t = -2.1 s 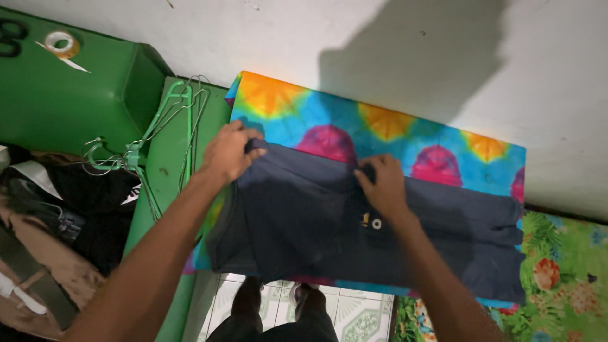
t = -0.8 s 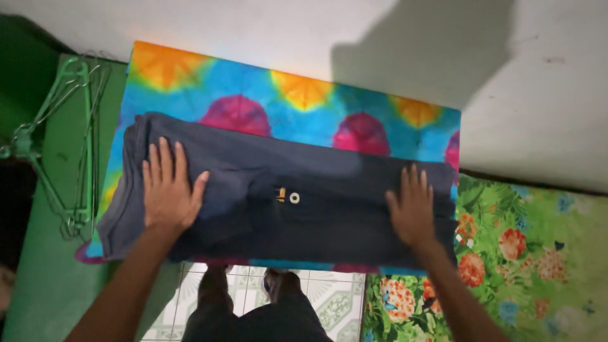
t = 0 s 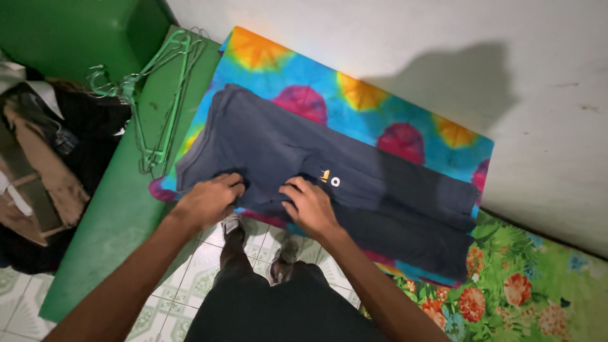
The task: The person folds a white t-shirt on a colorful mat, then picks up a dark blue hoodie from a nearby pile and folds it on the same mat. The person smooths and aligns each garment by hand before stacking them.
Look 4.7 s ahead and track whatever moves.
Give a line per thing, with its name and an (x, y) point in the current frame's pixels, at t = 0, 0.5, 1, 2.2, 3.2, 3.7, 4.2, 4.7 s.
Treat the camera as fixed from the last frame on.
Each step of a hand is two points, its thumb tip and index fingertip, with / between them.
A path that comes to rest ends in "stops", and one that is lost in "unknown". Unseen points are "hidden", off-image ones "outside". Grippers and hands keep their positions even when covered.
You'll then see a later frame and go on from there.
dark navy printed t-shirt: (328, 188) (329, 192) (320, 188) (319, 196) (310, 186) (287, 174) (301, 168) (290, 157)
left hand: (231, 209)/(240, 191) (226, 170)/(222, 168) (234, 155)/(227, 127) (225, 111)/(216, 122) (266, 153)/(259, 118) (259, 145)/(249, 112) (263, 156)/(251, 122) (168, 145)/(152, 108)
right hand: (284, 204)/(282, 192) (290, 191)/(292, 190) (290, 156)/(289, 155) (293, 131)/(302, 145) (342, 187)/(360, 161) (394, 193)/(420, 174) (411, 182)/(441, 166) (387, 188)/(411, 164)

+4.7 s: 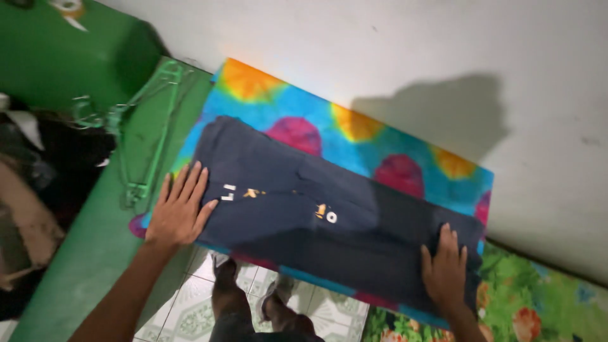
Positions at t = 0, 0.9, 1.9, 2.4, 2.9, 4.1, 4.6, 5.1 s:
dark navy printed t-shirt: (328, 217) (285, 205) (289, 220) (304, 225) (320, 237) (319, 235) (327, 233) (340, 233)
left hand: (214, 203)/(203, 168) (206, 119)/(201, 107) (211, 152)/(197, 126) (246, 206)/(247, 173) (256, 225)/(255, 194) (237, 237)/(234, 207) (229, 217)/(237, 207) (201, 227)/(194, 223)
right hand: (420, 248)/(445, 226) (213, 163)/(229, 133) (210, 182)/(229, 150) (248, 218)/(269, 192) (438, 282)/(462, 267) (355, 194)/(364, 178) (341, 251)/(362, 231) (204, 263)/(216, 235)

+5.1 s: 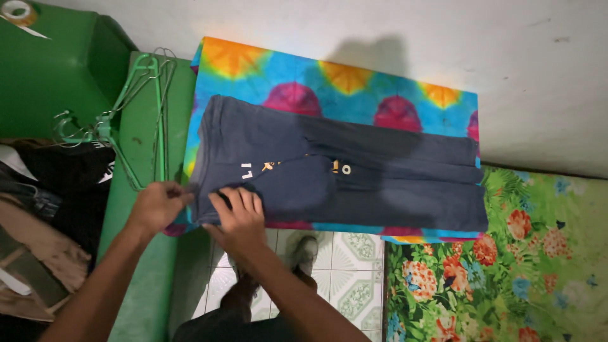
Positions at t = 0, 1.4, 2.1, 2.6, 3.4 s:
dark navy printed t-shirt: (334, 171) (327, 165) (370, 174) (362, 178) (395, 161)
left hand: (190, 197)/(182, 195) (243, 99)/(248, 85) (399, 106)/(391, 100) (381, 130)/(369, 105) (394, 123)/(394, 107)
right hand: (206, 228)/(211, 198) (316, 190)/(312, 182) (454, 205)/(451, 195) (433, 208)/(443, 204) (472, 186)/(467, 172)

